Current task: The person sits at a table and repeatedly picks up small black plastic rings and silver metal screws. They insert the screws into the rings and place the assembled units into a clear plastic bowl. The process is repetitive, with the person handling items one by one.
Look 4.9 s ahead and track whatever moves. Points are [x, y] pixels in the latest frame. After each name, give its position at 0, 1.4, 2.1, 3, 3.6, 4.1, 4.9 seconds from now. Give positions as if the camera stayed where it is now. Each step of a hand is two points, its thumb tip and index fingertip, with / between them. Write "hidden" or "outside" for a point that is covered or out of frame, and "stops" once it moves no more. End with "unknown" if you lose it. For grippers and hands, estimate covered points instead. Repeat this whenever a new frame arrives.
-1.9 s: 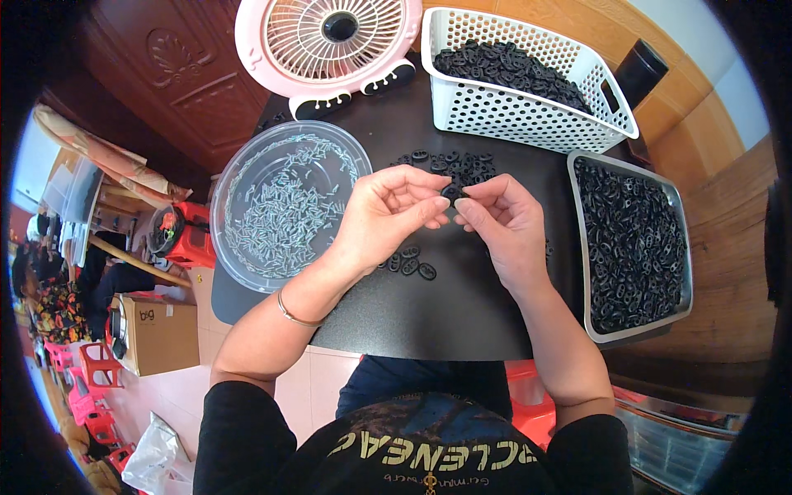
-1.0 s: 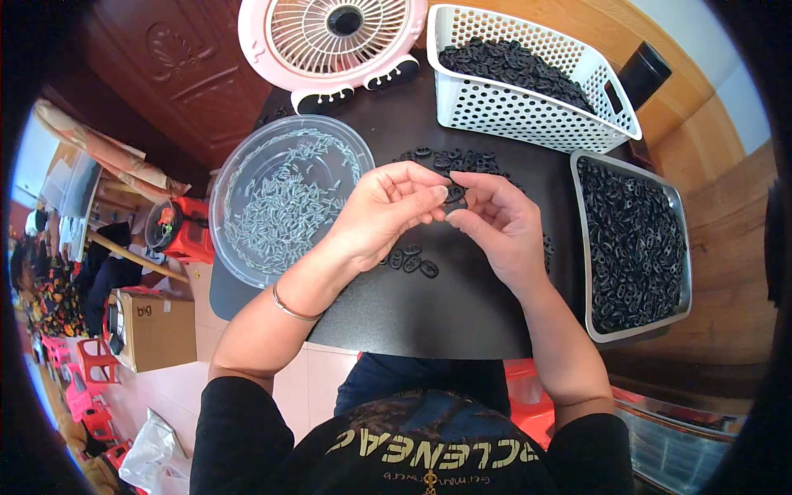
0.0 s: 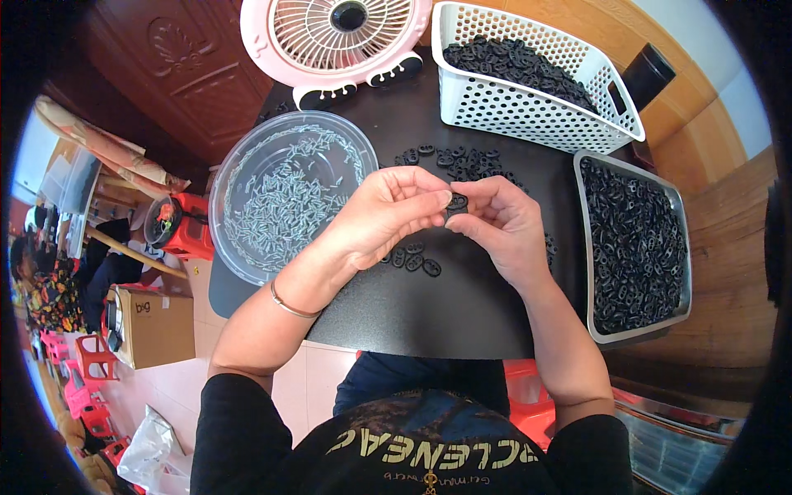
left hand: [443, 197]/[446, 193] [344, 157]/[349, 143] [305, 183]/[316, 178] [315, 194]/[323, 189] [311, 186]/[321, 181] [326, 190]/[335, 181] [332, 190]/[330, 186]
right hand: [452, 223]/[454, 191] [587, 39]/[594, 24] [636, 137]/[641, 130] [663, 132]/[662, 123] [486, 257]/[481, 233] [486, 225]/[479, 211] [482, 219]/[482, 205]

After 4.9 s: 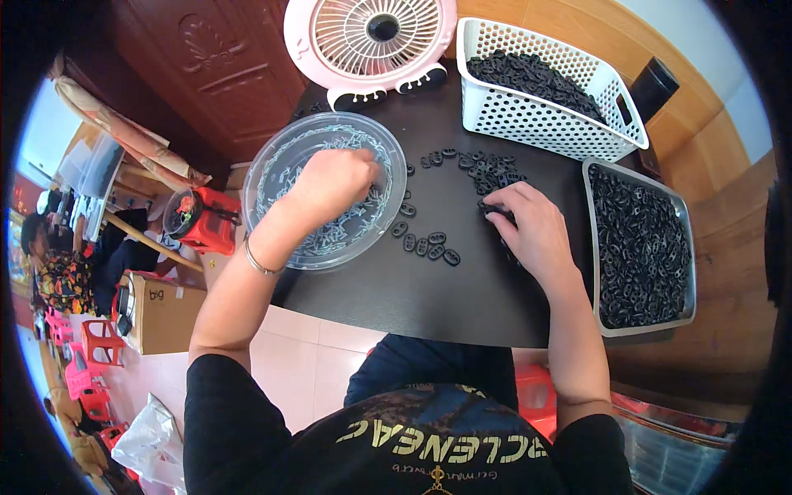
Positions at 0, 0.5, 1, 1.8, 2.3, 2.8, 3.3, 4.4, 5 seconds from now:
small black plastic insert: [486, 208] [478, 188] [495, 200] [491, 194] stops
small silver screw: hidden [472, 178] [480, 199] [478, 196] [480, 197] stops
left hand: [362, 184]/[360, 180] [463, 177]/[460, 167] [472, 204]/[472, 194] [471, 199]/[471, 179] [471, 199]/[471, 177] [471, 198]/[469, 176] [472, 206]/[473, 175] [474, 196]/[474, 200] [472, 187]/[477, 185]
right hand: [498, 215]/[497, 203] [486, 203]/[489, 191] [498, 204]/[502, 195] stops

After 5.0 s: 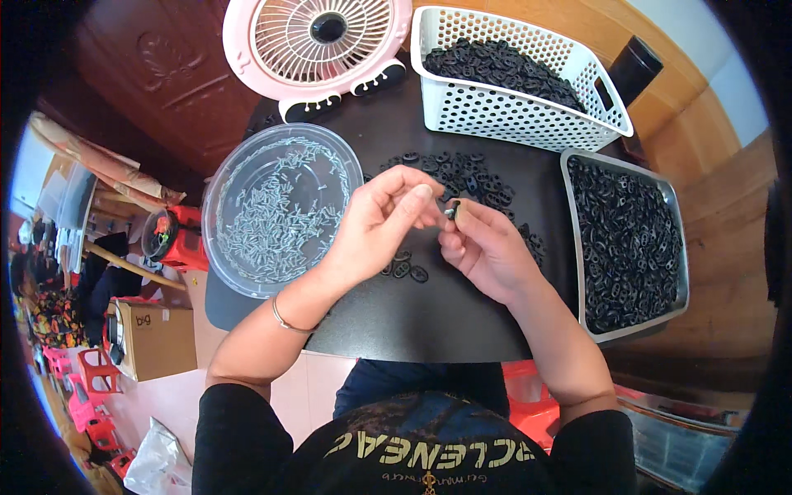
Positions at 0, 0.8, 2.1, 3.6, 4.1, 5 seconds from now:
right hand: [464, 208]/[448, 212] [460, 213]/[459, 200] [462, 208]/[458, 200] [459, 215]/[458, 204] [458, 216]/[457, 212] [478, 190]/[469, 187]

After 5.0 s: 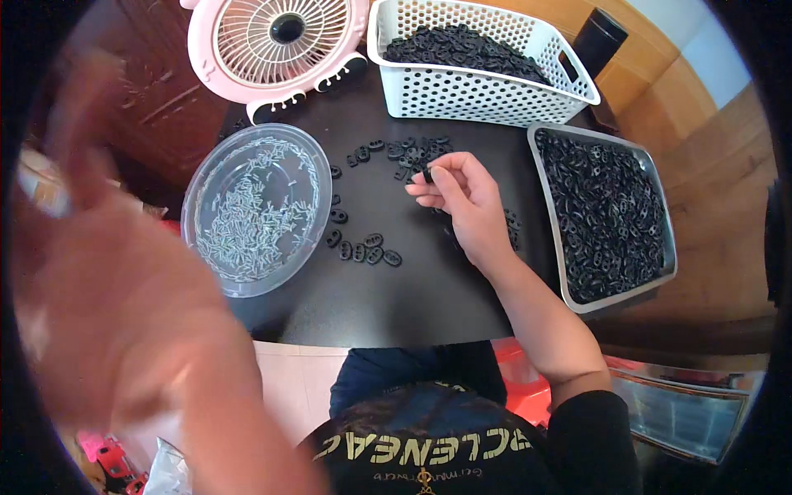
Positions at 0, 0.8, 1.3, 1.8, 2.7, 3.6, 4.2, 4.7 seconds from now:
small black plastic insert: [428, 176] [449, 155] [468, 151] [449, 160] [430, 185] stops
left hand: [299, 330]/[60, 105] [182, 215]/[108, 97] [435, 215]/[449, 205] [404, 205]/[403, 194] [397, 169]/[412, 165] [409, 185]/[412, 163] [416, 188]/[417, 167] [414, 190]/[417, 171]
right hand: [452, 169]/[443, 167] [464, 160]/[453, 151] [476, 154]/[467, 140] [459, 165]/[454, 154] [440, 187]/[436, 179] [439, 183]/[440, 178] [436, 190]/[440, 177] [434, 192]/[440, 181]

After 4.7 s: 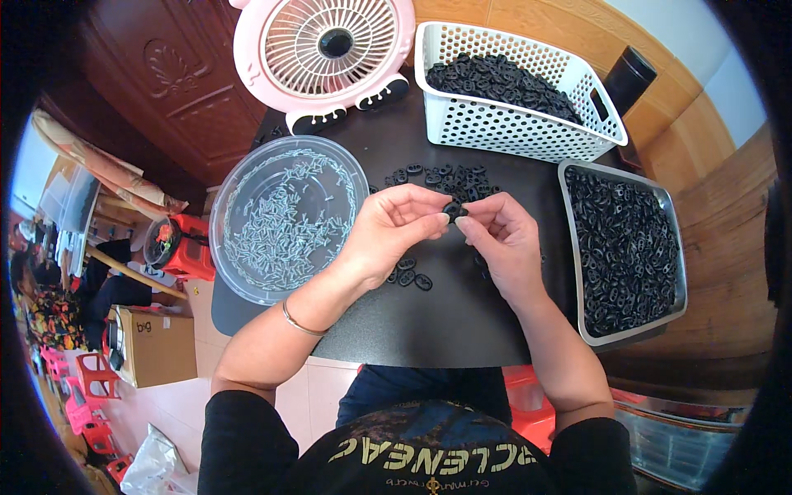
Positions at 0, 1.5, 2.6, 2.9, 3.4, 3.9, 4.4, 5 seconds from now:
black oval plastic ring: [452, 210] [456, 215] [453, 224] [452, 231] [454, 233] [454, 232] hidden hidden
left hand: [443, 220]/[447, 202] [446, 221]/[449, 208] [442, 215]/[437, 212] [442, 224]/[433, 217] [443, 228]/[435, 212] [442, 227]/[437, 210] [322, 180]/[325, 172] [310, 220]/[328, 203]
right hand: [462, 223]/[468, 213] [461, 225]/[469, 217] [445, 241]/[449, 213] [444, 245]/[449, 219] [444, 247]/[447, 226] [446, 245]/[449, 223] [513, 75]/[533, 59] [500, 190]/[501, 169]

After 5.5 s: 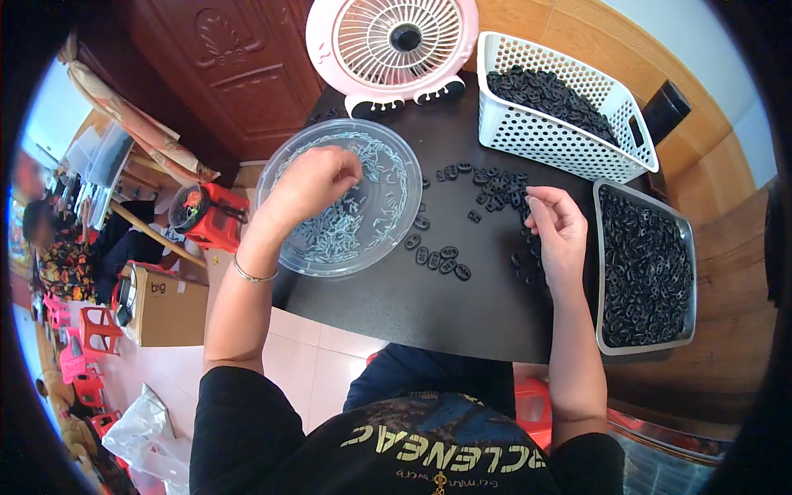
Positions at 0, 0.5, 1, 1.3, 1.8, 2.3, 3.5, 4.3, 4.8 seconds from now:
small black plastic insert: [474, 217] [474, 217] [474, 217] [474, 217] hidden hidden [504, 211] [499, 213] [505, 205]
left hand: [348, 179]/[353, 173] [363, 205]/[366, 199] [363, 206]/[368, 201] [368, 199]/[368, 196] [454, 170]/[452, 187] [469, 177]/[477, 207] [480, 203]/[484, 192] [484, 210]/[486, 192] [493, 202]/[494, 185]
right hand: [533, 201]/[529, 191] [535, 201]/[530, 192] [535, 201]/[531, 193] [533, 202]/[529, 193] [485, 226]/[477, 212] [496, 216]/[487, 205] [507, 220]/[507, 202] [502, 221]/[504, 210] [508, 212]/[508, 202]

